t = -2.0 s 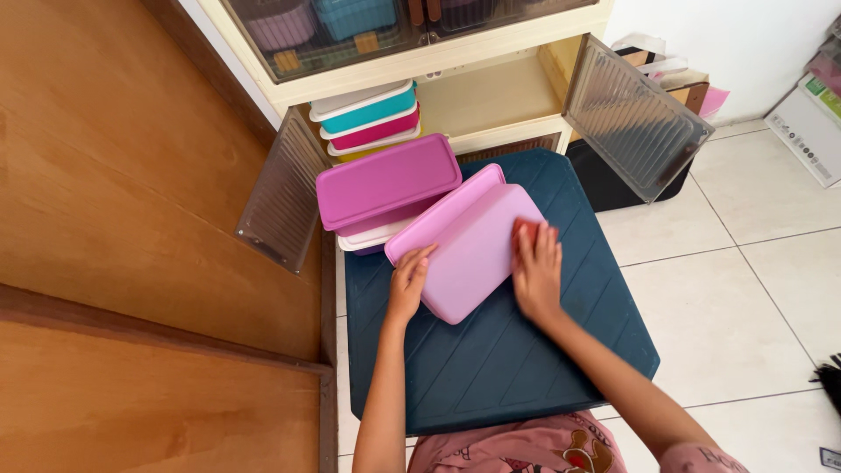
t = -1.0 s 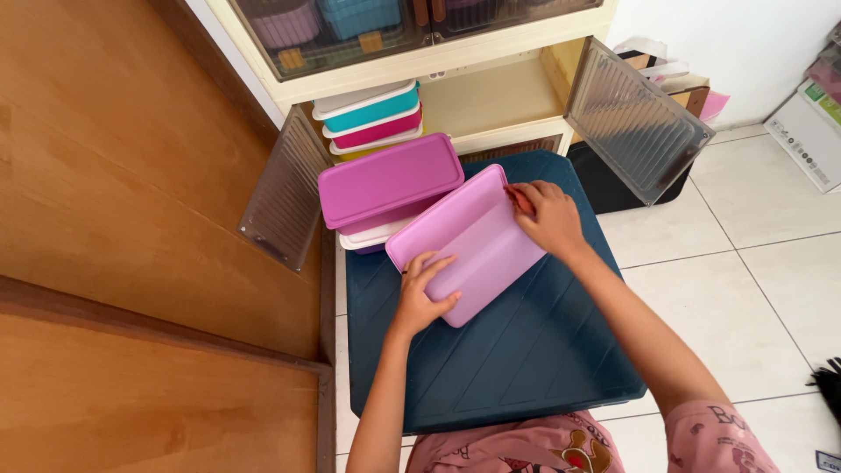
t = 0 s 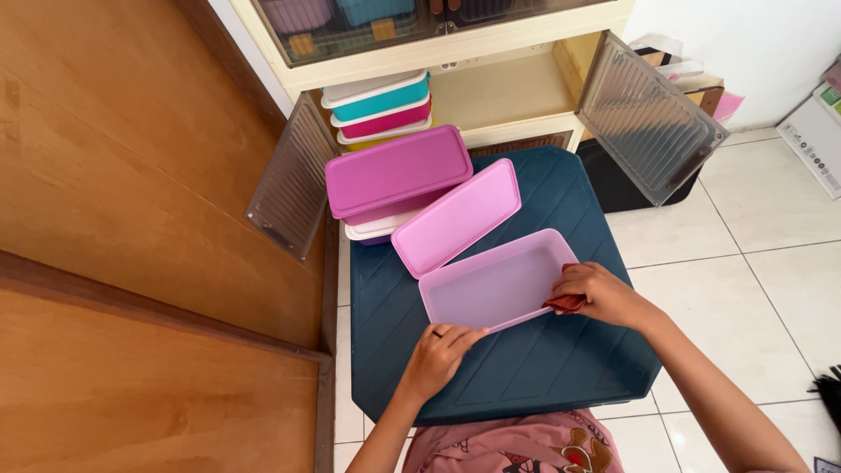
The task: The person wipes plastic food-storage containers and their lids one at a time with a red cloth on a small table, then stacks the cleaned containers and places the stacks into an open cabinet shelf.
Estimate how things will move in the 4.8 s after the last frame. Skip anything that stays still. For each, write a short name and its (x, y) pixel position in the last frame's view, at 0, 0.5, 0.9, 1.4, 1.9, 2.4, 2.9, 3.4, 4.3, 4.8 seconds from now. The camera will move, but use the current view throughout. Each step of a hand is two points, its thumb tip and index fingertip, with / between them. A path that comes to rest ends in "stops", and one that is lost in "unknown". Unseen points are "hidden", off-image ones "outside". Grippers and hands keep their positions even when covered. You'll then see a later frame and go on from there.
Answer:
translucent light pink container: (497, 284) (483, 296) stops
light pink lid: (456, 218) (456, 218) (452, 219) (458, 224) (478, 253) (485, 253) (486, 253) (487, 255) (494, 244) (491, 234)
red cloth: (565, 300) (553, 282) (558, 279) (583, 239) (499, 228) (449, 266) (447, 270) (481, 240) (439, 274) (452, 247)
left hand: (467, 348)/(484, 327) (392, 242)/(386, 231) (393, 234)/(390, 227) (373, 226)/(374, 218) (402, 246)/(402, 246) (403, 252)/(402, 253) (414, 250)/(408, 254) (415, 249)/(410, 253) (417, 249)/(413, 251) (416, 249)/(413, 247)
right hand: (563, 312)/(547, 298) (551, 288)/(535, 274) (554, 287)/(538, 269) (579, 244)/(570, 219) (493, 247)/(494, 211) (458, 294)/(438, 260) (449, 298)/(432, 266) (487, 269)/(475, 232) (452, 302)/(441, 271) (470, 279)/(457, 242)

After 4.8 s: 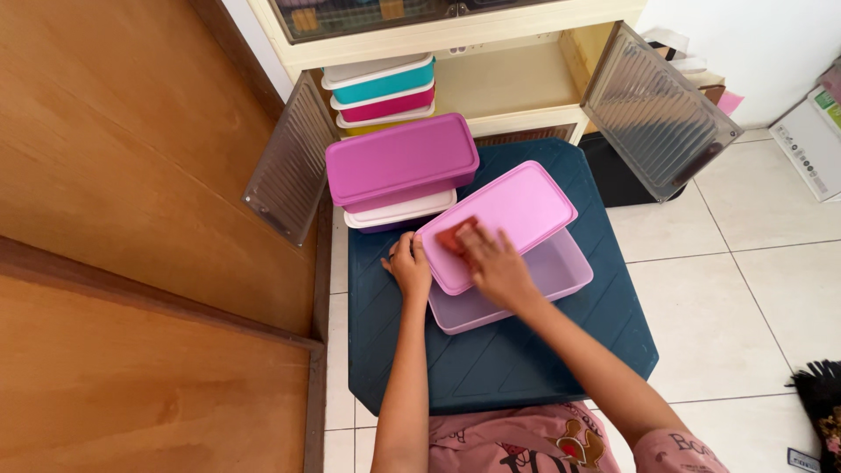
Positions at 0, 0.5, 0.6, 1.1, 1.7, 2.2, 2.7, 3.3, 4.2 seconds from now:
light pink lid: (498, 225) (504, 234) (505, 234) (497, 246) (493, 245) (497, 239) (512, 272) stops
red cloth: (457, 236) (436, 239) (449, 221) (505, 249) (525, 199) (564, 235) (573, 304) (530, 255) (457, 274)
left hand: (419, 237)/(416, 235) (418, 241)/(417, 233) (418, 239)/(419, 237) (418, 237)/(419, 237) (418, 229)/(418, 226) (435, 261)/(435, 255) (447, 323)/(453, 316) (445, 286)/(426, 260) (431, 291)/(423, 258)
right hand: (475, 269)/(463, 232) (446, 266)/(431, 233) (459, 251)/(447, 215) (510, 282)/(507, 239) (530, 208)/(522, 187) (562, 231)/(567, 209) (567, 305)/(566, 282) (529, 267)/(540, 234) (455, 302)/(442, 267)

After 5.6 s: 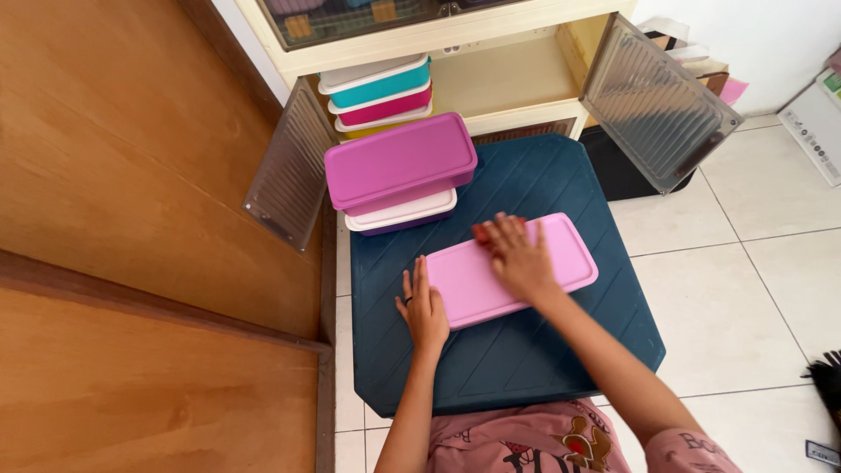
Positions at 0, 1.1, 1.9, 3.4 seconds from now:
red cloth: (494, 231) (459, 293) (547, 184) (555, 203)
left hand: (433, 290)/(423, 258) (422, 287)/(421, 260) (436, 288)/(421, 259) (422, 268)/(420, 262)
right hand: (496, 256)/(490, 221) (447, 320)/(434, 280) (553, 196)/(549, 169) (556, 218)/(554, 219)

